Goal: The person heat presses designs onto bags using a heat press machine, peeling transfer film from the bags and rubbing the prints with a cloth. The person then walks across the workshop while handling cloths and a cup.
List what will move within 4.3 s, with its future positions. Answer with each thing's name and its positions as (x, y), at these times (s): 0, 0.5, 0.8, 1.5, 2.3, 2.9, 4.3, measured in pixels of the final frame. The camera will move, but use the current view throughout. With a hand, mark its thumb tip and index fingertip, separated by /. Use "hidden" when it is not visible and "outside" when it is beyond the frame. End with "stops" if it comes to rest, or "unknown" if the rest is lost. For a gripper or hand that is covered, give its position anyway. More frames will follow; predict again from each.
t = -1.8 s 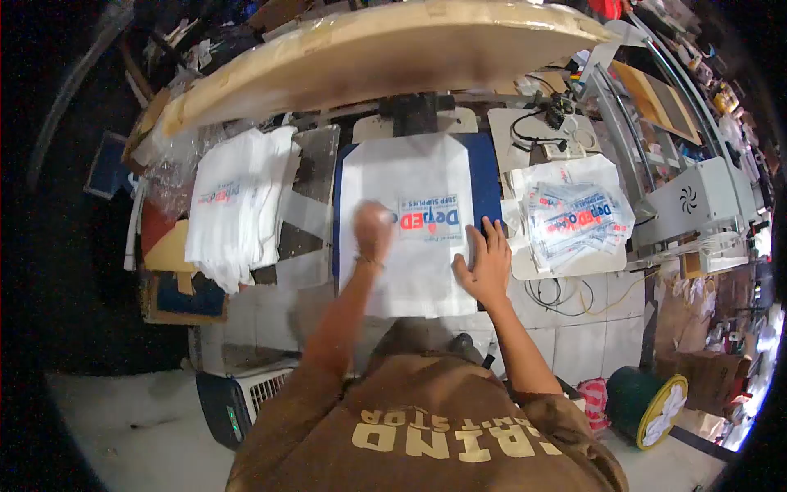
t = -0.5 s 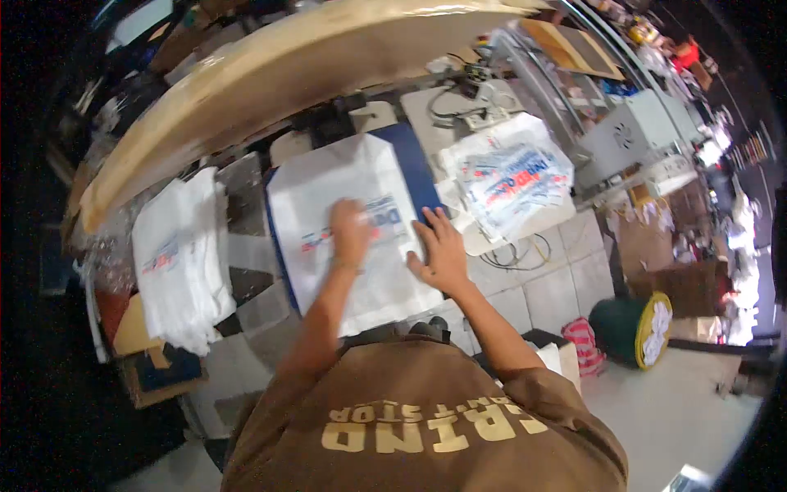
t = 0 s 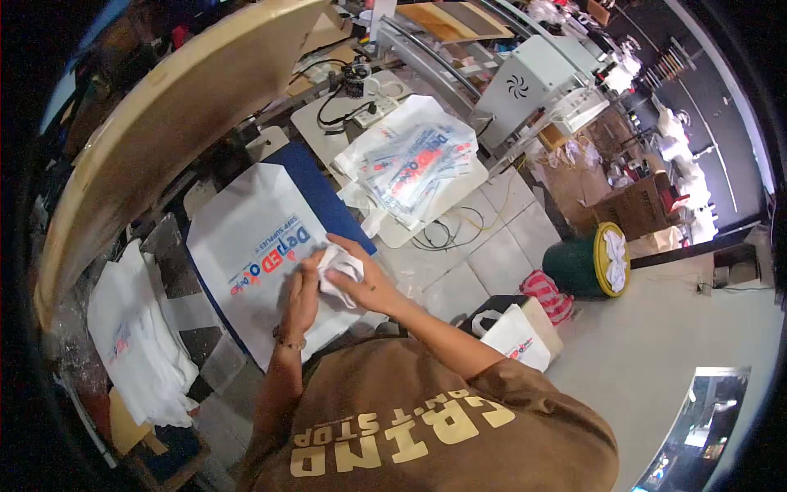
small white cloth: (339, 271) (358, 264) (346, 256) (346, 254) (345, 257) (354, 260) (328, 384)
heat press upper platen with handle: (166, 117) (166, 117) (166, 117) (166, 117) (166, 117) (155, 119) (279, 270)
left hand: (313, 261)/(317, 255) (298, 222)/(303, 200) (293, 218)/(297, 206) (284, 243)/(287, 242) (283, 246)/(274, 230) unknown
right hand: (331, 273)/(329, 243) (345, 260)/(355, 254) (336, 259)/(331, 241) (338, 260)/(332, 241) (336, 259)/(331, 240) (349, 265)/(347, 253) (306, 373)/(304, 362)

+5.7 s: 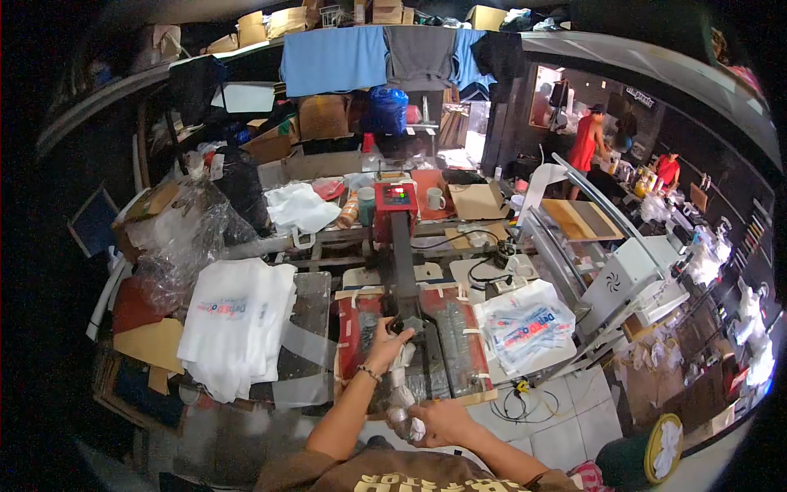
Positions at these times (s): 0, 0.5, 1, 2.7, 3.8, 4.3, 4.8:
small white cloth: (417, 429) (417, 430) (414, 427) (569, 254) (464, 380) (485, 360) (441, 352)
heat press upper platen with handle: (412, 344) (413, 344) (415, 344) (400, 225) stops
left hand: (411, 326)/(399, 318) (412, 325)/(397, 319) (410, 323)/(396, 320) (360, 360)/(351, 345) (446, 340)/(438, 317) (452, 359)/(446, 330) (430, 347)/(438, 340)
right hand: (414, 438)/(416, 413) (416, 438)/(413, 412) (413, 440)/(411, 414) (540, 236)/(553, 221) (458, 380)/(466, 371) (470, 358)/(477, 354) (448, 372)/(455, 354)

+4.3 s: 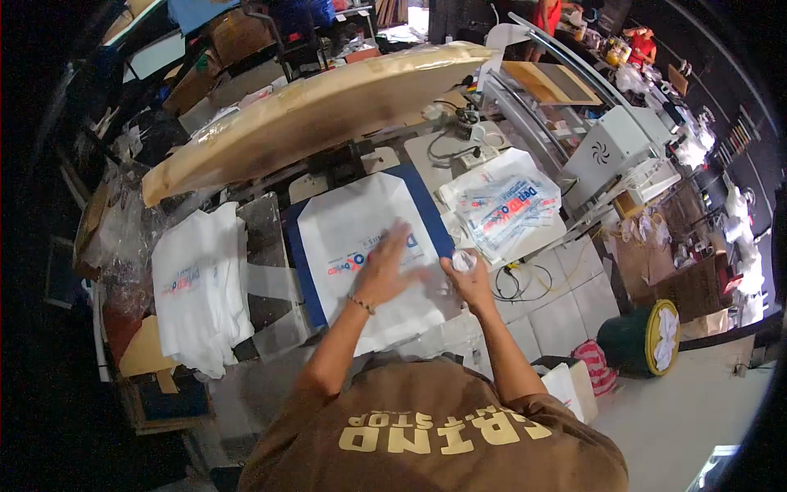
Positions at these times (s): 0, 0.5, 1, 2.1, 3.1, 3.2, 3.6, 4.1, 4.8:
small white cloth: (462, 261) (409, 257) (368, 240) (408, 243) (390, 248) (407, 258) (395, 262) (513, 306) (585, 326)
left hand: (421, 268)/(407, 232) (395, 253)/(403, 243) (369, 247)/(370, 230) (407, 256)/(408, 248) (388, 252)/(385, 245) (403, 261)/(402, 252) (395, 266)/(394, 257) (518, 316)/(522, 302) (587, 333)/(585, 313)
right hand: (443, 261)/(452, 253) (422, 280)/(426, 258) (424, 285)/(430, 261) (427, 294)/(432, 269) (426, 294)/(430, 271) (427, 295)/(430, 271) (427, 295)/(432, 270) (524, 300)/(503, 288) (588, 322)/(590, 313)

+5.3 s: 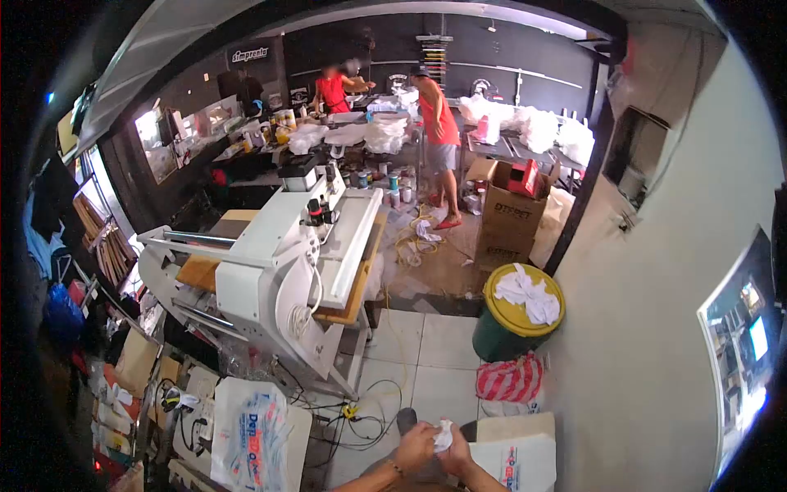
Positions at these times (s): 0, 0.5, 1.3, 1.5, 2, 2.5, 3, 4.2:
small white cloth: (443, 437) (423, 347) (459, 243) (464, 233) (464, 185) (441, 159) (407, 157) hidden
left hand: (435, 441)/(438, 432) (419, 347)/(419, 339) (463, 250)/(461, 233) (469, 238)/(466, 216) (465, 186)/(467, 181) (437, 154)/(437, 154) (407, 155)/(406, 155) (299, 178)/(294, 172)
right hand: (453, 421)/(437, 415) (429, 330)/(421, 333) (462, 231)/(458, 241) (464, 225)/(460, 227) (463, 179)/(461, 182) (446, 159)/(436, 163) (408, 152)/(402, 159) (300, 175)/(298, 179)

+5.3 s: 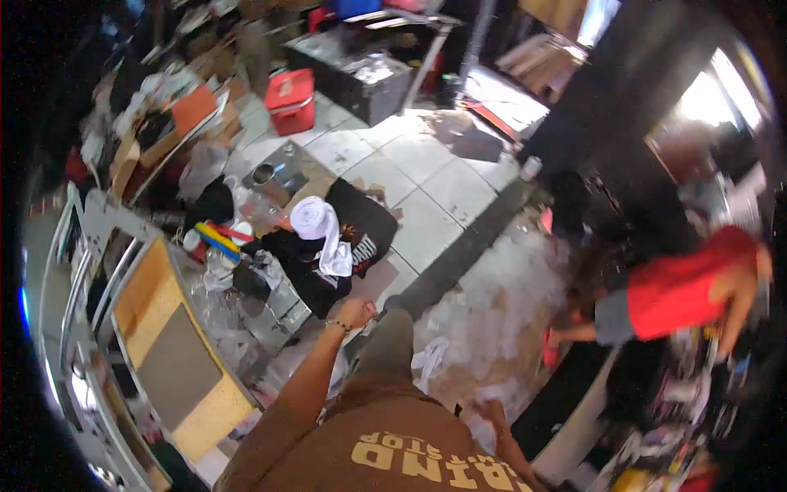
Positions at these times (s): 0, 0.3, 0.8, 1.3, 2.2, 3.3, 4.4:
steel mug with blue handle: (262, 176) (262, 176) hidden hidden hidden (481, 286) (666, 427)
left hand: (371, 314)/(366, 311) (352, 335)/(347, 341) (360, 189)/(362, 195) unknown
right hand: (475, 407)/(476, 402) (510, 370)/(511, 363) (531, 237)/(530, 235) unknown

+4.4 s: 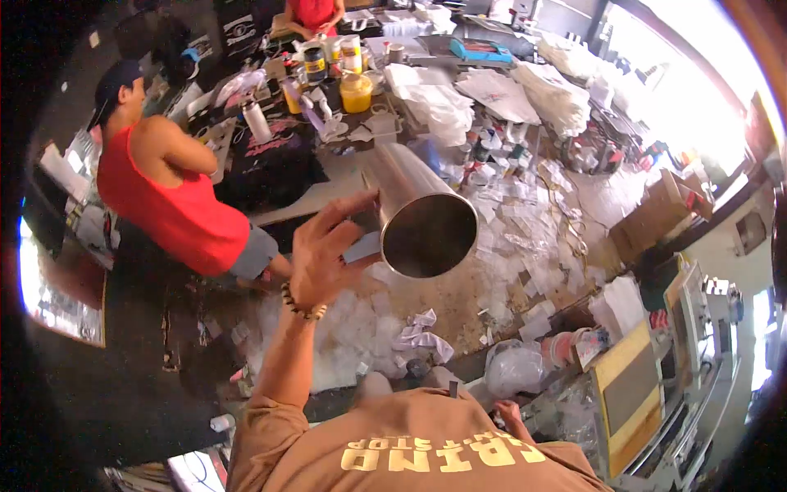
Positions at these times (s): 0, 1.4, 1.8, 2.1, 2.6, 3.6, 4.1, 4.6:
steel mug with blue handle: (416, 212) hidden hidden (643, 449) (464, 356) (501, 450) (537, 435) (546, 428)
right hand: (494, 400)/(494, 400) (476, 398)/(475, 398) (480, 401)/(478, 402) (486, 410)/(484, 410) (458, 357)/(440, 364) (485, 450)/(480, 448) (525, 433)/(520, 432) (533, 427)/(530, 426)

